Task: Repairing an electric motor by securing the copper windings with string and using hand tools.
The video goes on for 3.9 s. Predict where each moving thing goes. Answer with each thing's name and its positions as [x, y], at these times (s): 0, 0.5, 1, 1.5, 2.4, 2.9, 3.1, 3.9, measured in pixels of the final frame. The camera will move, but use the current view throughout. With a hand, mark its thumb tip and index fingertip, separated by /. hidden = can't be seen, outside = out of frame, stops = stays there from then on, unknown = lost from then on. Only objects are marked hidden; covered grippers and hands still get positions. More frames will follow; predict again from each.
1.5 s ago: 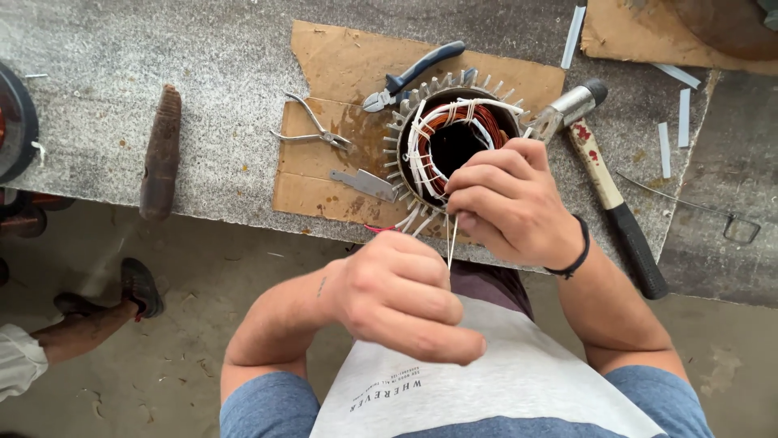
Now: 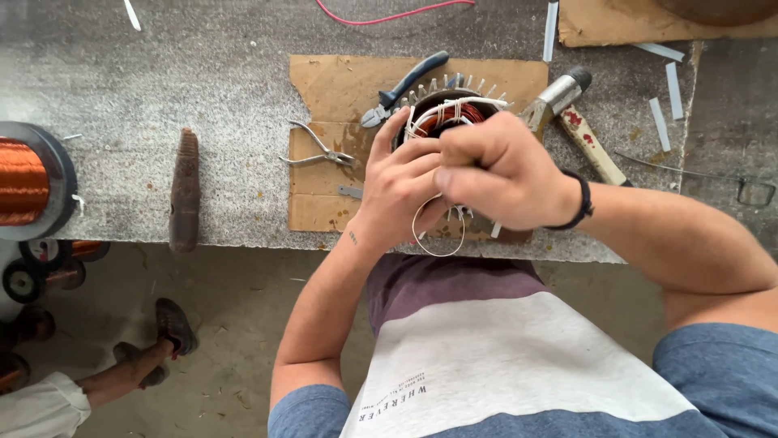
white binding string: [428, 231] [408, 238] [433, 237] [463, 212] [486, 260] [483, 249] [486, 246] [464, 232]
left hand: [461, 186]/[459, 180] [451, 204]/[447, 196] [461, 225]/[460, 213] [460, 190]/[455, 213] [462, 279]/[434, 270] [487, 260]/[454, 284] [477, 270]/[457, 298] [467, 291]/[441, 327]
right hand: [441, 173]/[460, 190] [422, 207]/[444, 220] [482, 211]/[468, 196] [458, 190]/[444, 157] [467, 242]/[484, 224] [463, 191]/[484, 214] [470, 191]/[478, 218] [450, 194]/[466, 230]

